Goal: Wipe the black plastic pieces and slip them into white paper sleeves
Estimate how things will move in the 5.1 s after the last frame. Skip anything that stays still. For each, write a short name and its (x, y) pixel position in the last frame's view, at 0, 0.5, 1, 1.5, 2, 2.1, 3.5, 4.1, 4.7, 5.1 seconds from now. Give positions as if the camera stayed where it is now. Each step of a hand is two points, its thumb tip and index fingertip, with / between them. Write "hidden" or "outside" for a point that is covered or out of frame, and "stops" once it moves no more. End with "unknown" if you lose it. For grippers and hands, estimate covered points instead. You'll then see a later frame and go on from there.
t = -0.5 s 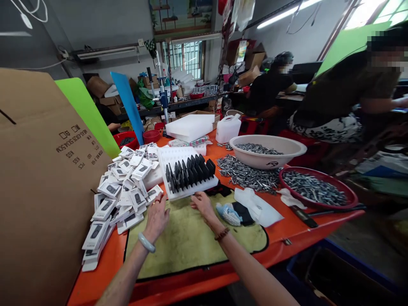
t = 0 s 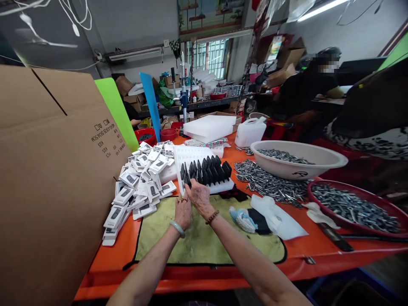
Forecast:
blue and white wiping cloth: (243, 219) (243, 219) (243, 219) (235, 215) (240, 212) (241, 218) (185, 269) (201, 266) (191, 184) (196, 182)
black folding plastic piece: (187, 178) (192, 180) (209, 204) (199, 246) (190, 254) (192, 253) (175, 263) (178, 259) (154, 240) (154, 241)
left hand: (190, 212)/(191, 197) (189, 214)/(189, 196) (188, 203)/(191, 203) (192, 234)/(207, 245) (195, 248)/(199, 244) (196, 248)/(199, 245) (168, 241)/(179, 249) (174, 255)/(171, 253) (153, 243)/(151, 233) (184, 214)/(186, 197)
right hand: (186, 185)/(189, 185) (191, 185)/(191, 187) (223, 192)/(227, 199) (233, 213)/(234, 214) (241, 209)/(239, 210) (239, 213)/(238, 212) (186, 282)/(174, 265) (179, 258)/(186, 258) (186, 184)/(189, 186) (191, 182)/(193, 186)

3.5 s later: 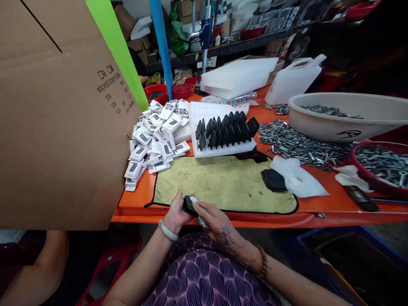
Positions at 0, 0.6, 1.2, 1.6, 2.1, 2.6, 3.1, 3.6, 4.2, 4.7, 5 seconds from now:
blue and white wiping cloth: (198, 211) (212, 210) (206, 143) (212, 141) (238, 159) (190, 194) (222, 195) (204, 196) (199, 199) (195, 201) (239, 193)
black folding plastic piece: (189, 206) (194, 203) (170, 190) stops
black folding plastic piece: hidden hidden (201, 140) (204, 139) (206, 159) (202, 179) (208, 189) (199, 207) (192, 209) (185, 192) (186, 191)
left hand: (183, 191)/(194, 196) (190, 200)/(186, 199) (169, 191)/(167, 184) (198, 170)/(201, 155) (194, 159)/(202, 163) (197, 184)/(205, 190) (209, 196)/(201, 183) (201, 201)/(202, 202) (193, 201)/(199, 204) (187, 200)/(187, 188) (186, 199)/(187, 189)
right hand: (201, 218)/(191, 206) (195, 202)/(200, 203) (203, 141)/(206, 144) (208, 138)/(210, 143) (221, 145)/(226, 152) (187, 193)/(181, 190) (210, 182)/(210, 182) (202, 204)/(194, 203) (198, 210)/(193, 207) (187, 189)/(189, 191) (234, 179)/(236, 183)

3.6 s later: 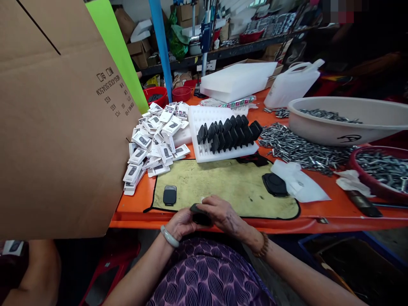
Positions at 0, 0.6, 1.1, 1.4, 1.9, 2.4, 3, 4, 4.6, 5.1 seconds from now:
blue and white wiping cloth: (205, 201) (199, 203) (195, 205) (240, 197) (279, 200) (234, 219) (253, 194) (239, 219) (222, 205) (227, 200)
black folding plastic piece: (200, 214) (194, 217) (186, 197) stops
black folding plastic piece: (274, 183) (274, 183) (274, 183) (274, 183) (275, 180) (219, 197) (211, 198) (216, 208) (208, 197) (200, 196)
black folding plastic piece: (277, 188) (277, 188) (277, 188) (277, 188) (276, 184) (222, 199) (244, 189) (248, 194) stops
left hand: (202, 207)/(203, 208) (193, 207)/(199, 210) (187, 205)/(187, 192) (186, 204)/(187, 193) (192, 201)/(193, 192) (216, 181)/(231, 194) (212, 202)/(218, 193) (206, 197)/(208, 191) (197, 201)/(195, 196) (186, 208)/(191, 196)
right hand: (203, 210)/(195, 208) (199, 216)/(194, 213) (187, 193)/(189, 195) (236, 183)/(237, 188) (270, 186)/(283, 182) (218, 210)/(219, 190) (248, 191)/(243, 189) (220, 207)/(214, 201) (209, 194)/(208, 188) (223, 193)/(223, 184)

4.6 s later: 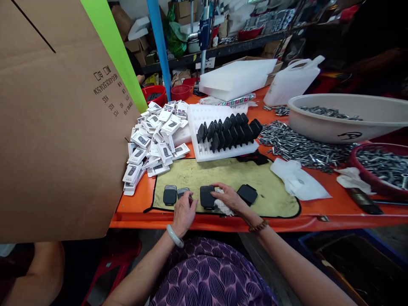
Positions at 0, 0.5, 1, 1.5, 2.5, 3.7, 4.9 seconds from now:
blue and white wiping cloth: (222, 205) (227, 199) (259, 205) (242, 203) (228, 214) (208, 152) (217, 206)
black folding plastic piece: (208, 196) (199, 196) stops
black folding plastic piece: (247, 194) (247, 194) (247, 195) (225, 198) (215, 200) stops
black folding plastic piece: hidden hidden hidden hidden (200, 133) (196, 118) (202, 201)
left hand: (197, 201)/(195, 196) (186, 208)/(191, 195) (225, 203)/(223, 194) (223, 192)/(226, 196) (213, 206)/(215, 197) (208, 128)/(198, 117) (196, 188)/(204, 195)
right hand: (209, 194)/(208, 188) (223, 192)/(223, 183) (246, 197)/(249, 186) (239, 187)/(236, 186) (224, 203)/(225, 201) (209, 160)/(204, 149) (208, 192)/(205, 190)

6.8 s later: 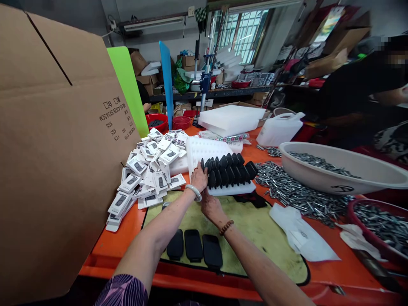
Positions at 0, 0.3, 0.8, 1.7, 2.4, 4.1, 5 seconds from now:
blue and white wiping cloth: hidden hidden hidden (206, 294) (196, 222) hidden (220, 262)
black folding plastic piece: (203, 167) (188, 145) (178, 191) (188, 264) (185, 212) (179, 215) (179, 215)
black folding plastic piece: hidden hidden hidden hidden hidden (210, 222) (203, 252)
left hand: (208, 169)/(204, 164) (186, 146)/(191, 153) (175, 196)/(183, 197) (180, 234)/(186, 242) (173, 220)/(174, 206) (194, 228)/(203, 234) (198, 244)/(202, 253)
right hand: (205, 200)/(196, 187) (203, 199)/(197, 185) (180, 210)/(174, 204) (197, 263)/(188, 251) (187, 208)/(186, 204) (192, 228)/(187, 232) (204, 233)/(203, 231)

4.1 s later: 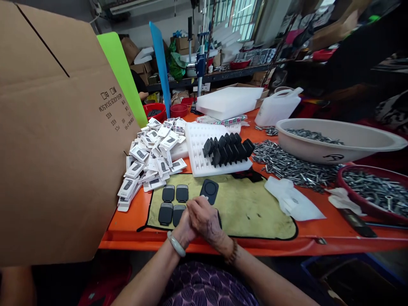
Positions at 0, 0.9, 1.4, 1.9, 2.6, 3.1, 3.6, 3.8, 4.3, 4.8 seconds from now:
blue and white wiping cloth: hidden (219, 222) (212, 208) (207, 198) (216, 184) (225, 170) (225, 187) (224, 193) (235, 223) hidden
black folding plastic piece: (209, 192) (204, 214) (192, 224) (197, 189) (198, 193) stops
black folding plastic piece: hidden hidden hidden (208, 148) (207, 147) (204, 165) (212, 190) (214, 210) (215, 215) (210, 240)
left hand: (196, 200)/(204, 204) (200, 211)/(203, 218) (195, 211)/(194, 212) (193, 199)/(192, 191) (204, 181)/(204, 168) (196, 165)/(203, 170) (203, 194)/(213, 200) (205, 202)/(214, 208) (214, 211)/(221, 220) (212, 222)/(216, 227)
right hand: (194, 198)/(189, 202) (205, 201)/(204, 201) (200, 228)/(187, 222) (198, 186)/(199, 184) (206, 148)/(207, 149) (216, 153)/(219, 158) (196, 195)/(192, 201) (221, 175)/(220, 180) (224, 201)/(225, 202) (219, 245)/(207, 233)

